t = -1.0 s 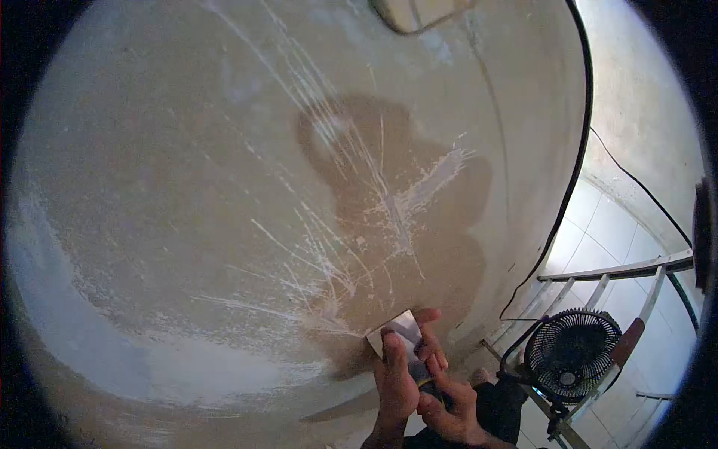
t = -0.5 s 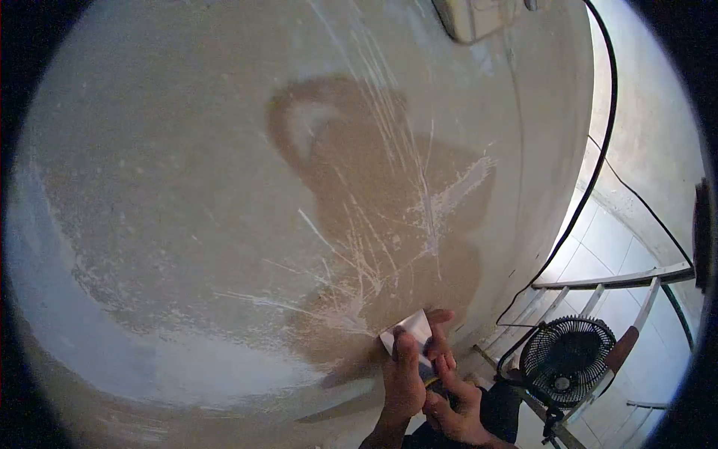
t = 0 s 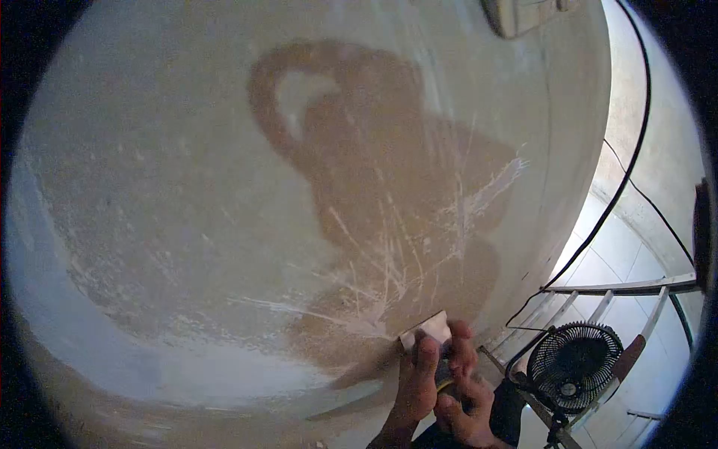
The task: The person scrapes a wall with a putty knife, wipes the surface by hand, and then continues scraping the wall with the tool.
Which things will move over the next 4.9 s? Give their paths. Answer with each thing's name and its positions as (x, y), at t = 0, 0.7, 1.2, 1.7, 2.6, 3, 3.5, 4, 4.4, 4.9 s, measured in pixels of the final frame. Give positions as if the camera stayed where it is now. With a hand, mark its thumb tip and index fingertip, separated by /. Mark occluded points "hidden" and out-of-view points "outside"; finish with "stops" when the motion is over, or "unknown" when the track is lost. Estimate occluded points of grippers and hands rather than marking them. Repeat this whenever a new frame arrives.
right hand: (443, 401)/(439, 368) (437, 400)/(429, 397) (449, 398)/(437, 396) (444, 400)/(431, 393) (445, 399)/(435, 387) (446, 403)/(433, 392) (438, 399)/(437, 369) (452, 403)/(438, 390) stops

